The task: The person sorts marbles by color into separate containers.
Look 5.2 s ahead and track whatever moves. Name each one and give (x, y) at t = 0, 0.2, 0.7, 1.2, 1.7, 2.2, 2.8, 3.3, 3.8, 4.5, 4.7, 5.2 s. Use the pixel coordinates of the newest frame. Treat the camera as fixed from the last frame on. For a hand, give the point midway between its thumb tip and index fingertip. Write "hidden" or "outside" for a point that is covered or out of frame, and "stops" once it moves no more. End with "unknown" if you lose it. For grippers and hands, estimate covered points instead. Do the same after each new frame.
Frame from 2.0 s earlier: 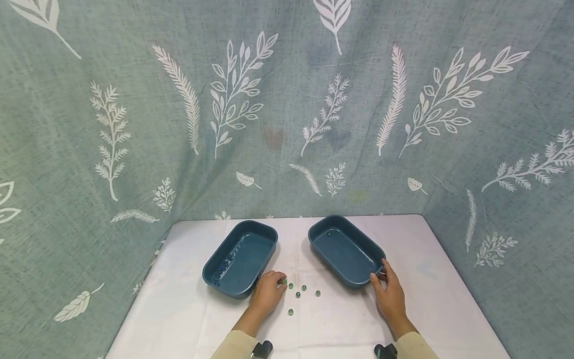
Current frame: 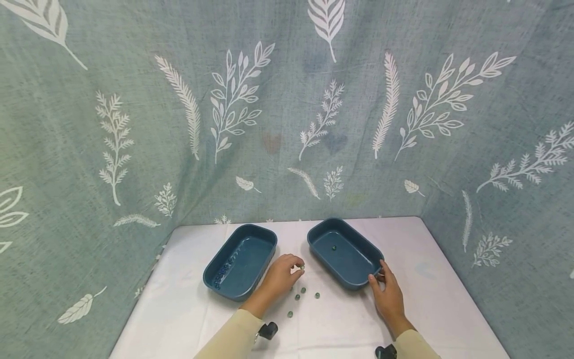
green glass marble: (302, 268) (305, 266) (311, 259) (315, 255) (320, 251) (322, 252) (333, 247) (342, 244) (342, 244) hidden hidden hidden
left hand: (293, 267) (296, 264) (301, 258) (305, 254) (311, 250) (313, 251) (312, 252) (309, 258) (294, 269) (281, 288) stops

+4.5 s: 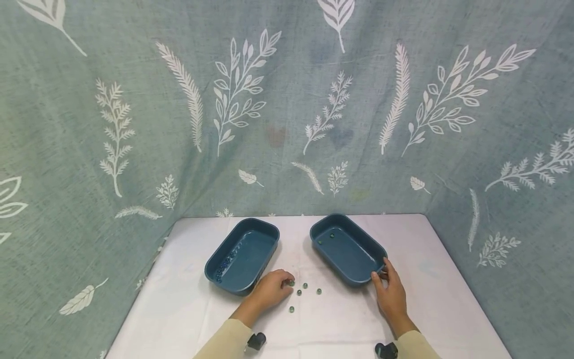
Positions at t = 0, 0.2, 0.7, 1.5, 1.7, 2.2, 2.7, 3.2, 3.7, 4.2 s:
green glass marble: (292, 283) (292, 283) (292, 283) (295, 276) (297, 272) (300, 268) (306, 258) (311, 251) (317, 246) (320, 245)
left hand: (283, 284) (284, 284) (283, 283) (286, 276) (288, 271) (291, 267) (296, 257) (302, 250) (308, 247) (312, 244)

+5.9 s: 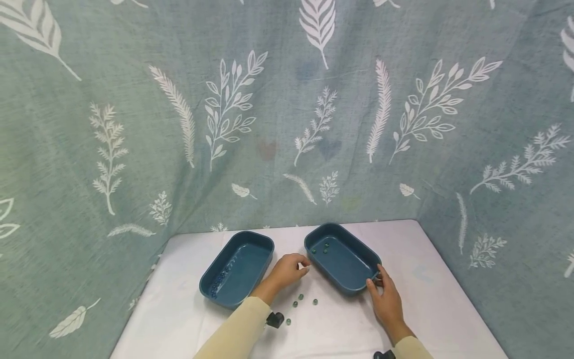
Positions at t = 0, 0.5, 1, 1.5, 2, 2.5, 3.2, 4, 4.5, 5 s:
green glass marble: (295, 304) (295, 304) (295, 304) (295, 304) (294, 299) (292, 300) (293, 294) (303, 275) (306, 268) (310, 264)
left hand: (298, 267) (289, 285) (286, 300) (287, 301) (285, 299) (283, 299) (283, 294) (294, 275) (297, 270) (299, 264)

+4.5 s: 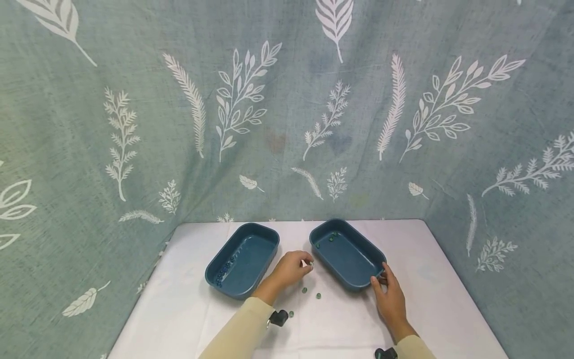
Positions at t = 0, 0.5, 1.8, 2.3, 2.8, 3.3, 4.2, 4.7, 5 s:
green glass marble: (311, 263) (316, 259) (323, 253) (325, 250) (325, 247) (324, 246) (352, 265) stops
left hand: (302, 264) (305, 259) (312, 251) (313, 249) (313, 249) (312, 249) (304, 273) (296, 281) (293, 287)

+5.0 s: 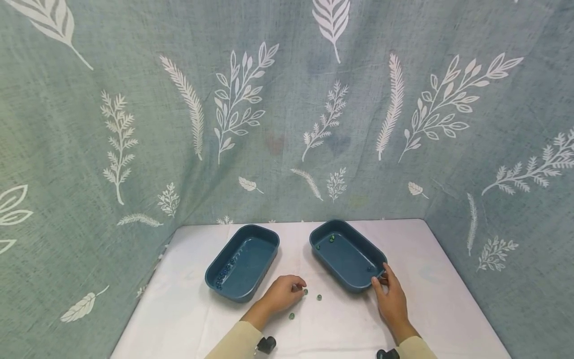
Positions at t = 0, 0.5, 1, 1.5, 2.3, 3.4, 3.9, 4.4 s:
green glass marble: (306, 291) (306, 291) (305, 291) (302, 289) (305, 282) (305, 266) (309, 260) (313, 257)
left hand: (294, 289) (294, 291) (295, 291) (293, 289) (295, 283) (296, 266) (300, 261) (305, 257)

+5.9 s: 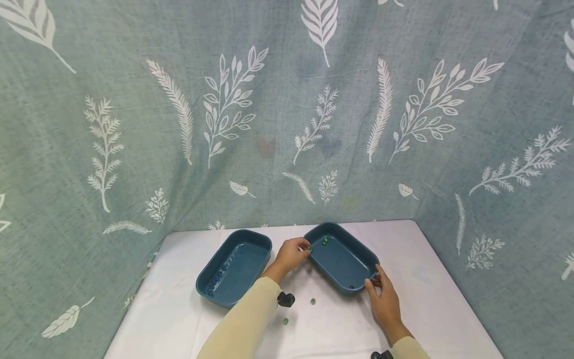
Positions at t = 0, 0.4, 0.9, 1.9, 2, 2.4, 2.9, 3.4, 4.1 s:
green glass marble: (309, 249) (310, 250) (319, 257) hidden hidden hidden hidden hidden hidden
left hand: (299, 248) (300, 250) (299, 251) (294, 274) (290, 279) (284, 294) (278, 309) (272, 317) (277, 320)

